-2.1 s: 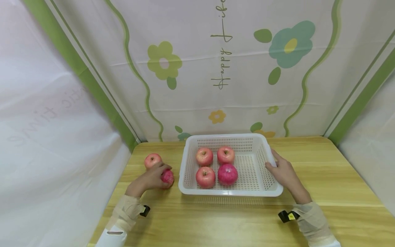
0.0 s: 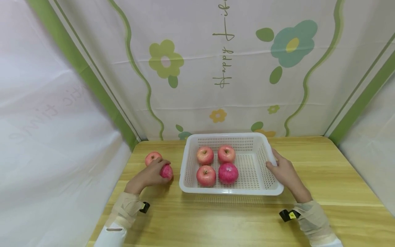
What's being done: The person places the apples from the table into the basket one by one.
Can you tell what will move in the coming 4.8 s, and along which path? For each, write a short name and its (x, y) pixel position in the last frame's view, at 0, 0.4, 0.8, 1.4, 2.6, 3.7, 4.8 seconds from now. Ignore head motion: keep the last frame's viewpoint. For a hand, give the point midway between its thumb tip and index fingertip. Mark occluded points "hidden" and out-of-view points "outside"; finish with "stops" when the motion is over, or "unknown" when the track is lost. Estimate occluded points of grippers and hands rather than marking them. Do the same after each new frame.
magenta apple: (164, 173) (164, 168) (164, 164) (165, 159) (170, 153) (180, 148) (189, 144)
left hand: (168, 174) (168, 168) (169, 165) (169, 159) (174, 153) (185, 149) (194, 144)

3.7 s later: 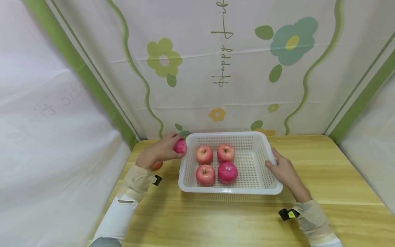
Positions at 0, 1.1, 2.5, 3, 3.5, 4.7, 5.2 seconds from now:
magenta apple: (179, 148) (188, 143) (202, 140) (208, 140) (212, 140) (225, 142) (230, 142)
left hand: (184, 148) (194, 143) (208, 141) (213, 141) (218, 142) (231, 143) (235, 142)

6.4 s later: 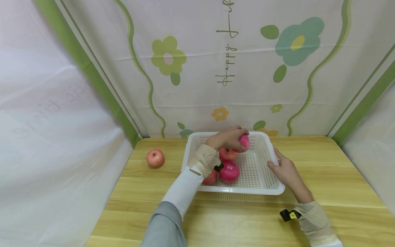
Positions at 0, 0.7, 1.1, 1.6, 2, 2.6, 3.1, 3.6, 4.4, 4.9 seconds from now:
magenta apple: (242, 143) (249, 146) (251, 148) (253, 150) (253, 151) (252, 152) (252, 153) (252, 154) stops
left hand: (247, 143) (256, 147) (258, 149) (260, 151) (261, 152) (259, 153) (259, 155) (259, 156) stops

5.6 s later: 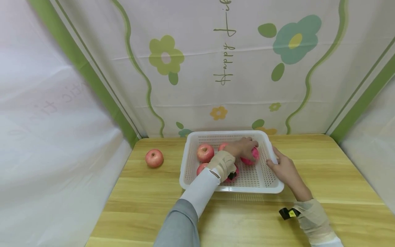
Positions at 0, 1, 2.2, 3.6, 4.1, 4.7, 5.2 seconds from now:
left hand: (258, 156) (252, 149) (242, 149) (225, 153) (215, 153) (202, 152) (190, 151)

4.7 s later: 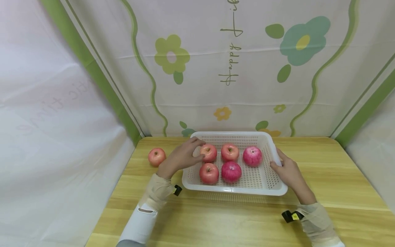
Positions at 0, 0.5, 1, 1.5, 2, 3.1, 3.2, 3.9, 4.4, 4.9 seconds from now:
left hand: (205, 152) (193, 150) (182, 149) (171, 149) (164, 148) (160, 153) stops

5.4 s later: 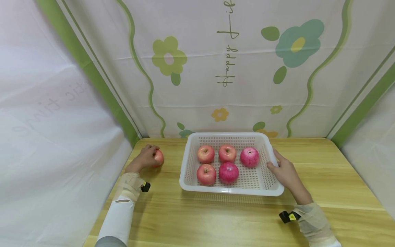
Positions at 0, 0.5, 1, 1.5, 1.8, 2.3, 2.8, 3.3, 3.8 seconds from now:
light red apple: (156, 158) (156, 157) (157, 156) (157, 154) (157, 153) (158, 151) (161, 150) (166, 148) (171, 147)
left hand: (158, 156) (158, 155) (158, 154) (159, 152) (159, 152) (160, 151) (163, 149) (168, 147) (173, 147)

